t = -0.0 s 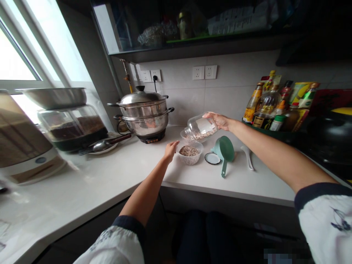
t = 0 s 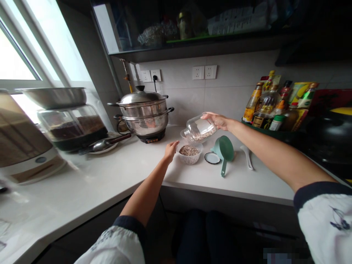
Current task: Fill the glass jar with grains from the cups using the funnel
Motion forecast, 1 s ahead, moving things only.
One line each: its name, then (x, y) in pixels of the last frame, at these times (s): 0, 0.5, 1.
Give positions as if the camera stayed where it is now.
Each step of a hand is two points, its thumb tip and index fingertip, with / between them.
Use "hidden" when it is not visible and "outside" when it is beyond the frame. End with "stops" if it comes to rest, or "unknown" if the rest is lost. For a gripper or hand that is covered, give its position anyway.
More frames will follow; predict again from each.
glass jar: (200, 128) (195, 135) (191, 135)
right hand: (200, 119)/(198, 119) (187, 132)/(188, 118) (181, 134)/(181, 120)

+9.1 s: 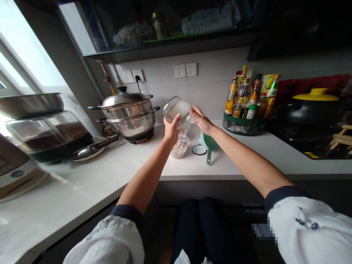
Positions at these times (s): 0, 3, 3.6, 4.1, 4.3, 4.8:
glass jar: (179, 114) hidden (208, 134) stops
mint green funnel: (209, 142) (182, 122) (183, 122) (196, 120) (200, 118) (209, 105)
round jar lid: (199, 150) (199, 150) (210, 152) (222, 145) stops
left hand: (180, 114)/(172, 111) (175, 125)/(174, 124) (174, 124)/(173, 124) (189, 123)/(187, 123) (193, 122)/(191, 121) (205, 112)/(197, 112)

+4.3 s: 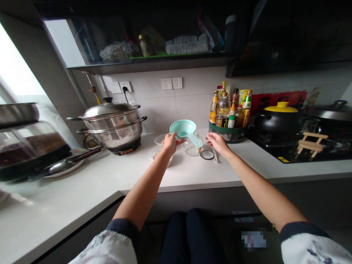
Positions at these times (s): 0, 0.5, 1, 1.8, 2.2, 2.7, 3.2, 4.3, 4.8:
mint green funnel: (183, 129) (191, 117) (192, 130) (189, 132) stops
left hand: (177, 132)/(176, 132) (188, 123)/(182, 123) unknown
right hand: (206, 137)/(204, 137) (202, 127)/(200, 119) (206, 130)/(201, 126) (203, 131)/(196, 126) (203, 132)/(196, 126) (215, 137)/(213, 128) (208, 158)/(209, 161) (192, 155)/(201, 143) (193, 153)/(199, 145)

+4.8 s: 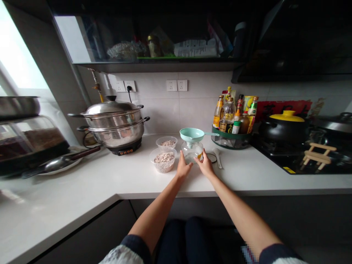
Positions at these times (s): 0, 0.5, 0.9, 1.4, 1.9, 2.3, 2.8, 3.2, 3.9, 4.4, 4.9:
mint green funnel: (192, 135) (192, 135) (210, 120) (216, 147) (212, 147) (217, 150) stops
left hand: (191, 163)/(181, 149) (192, 164)/(183, 148) (194, 165)/(194, 150) (192, 163)/(188, 148) (191, 164)/(186, 148) (191, 165)/(188, 153) (184, 148)/(177, 164) (174, 149)/(173, 168) (183, 151)/(183, 167) (192, 158)/(187, 153) (194, 161)/(182, 148)
right hand: (195, 157)/(202, 149) (208, 135)/(201, 128) (219, 134)/(217, 133) (218, 157)/(217, 153) (209, 161)/(211, 156) (208, 159)/(214, 154) (195, 153)/(202, 166) (209, 148)/(211, 165) (214, 148)/(216, 163) (216, 156)/(218, 162) (209, 160)/(216, 168)

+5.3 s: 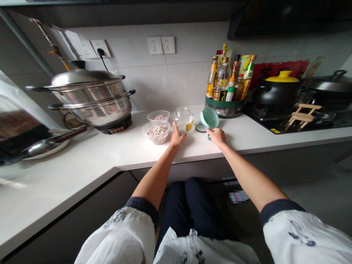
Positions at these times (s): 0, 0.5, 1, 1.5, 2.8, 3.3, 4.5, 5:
mint green funnel: (209, 119) (209, 118) (207, 106) (194, 92) (181, 105) stops
left hand: (186, 134)/(174, 121) (186, 134)/(176, 121) (186, 135)/(174, 122) (184, 135)/(174, 122) (184, 135)/(174, 122) (185, 136)/(177, 126) (149, 133)/(152, 134) (145, 129)/(148, 130)
right hand: (207, 129)/(210, 136) (212, 127)/(213, 134) (212, 114)/(215, 122) (203, 102)/(207, 108) (198, 105)/(192, 100) (197, 101)/(190, 101) (196, 106)/(189, 100) (194, 112)/(188, 104)

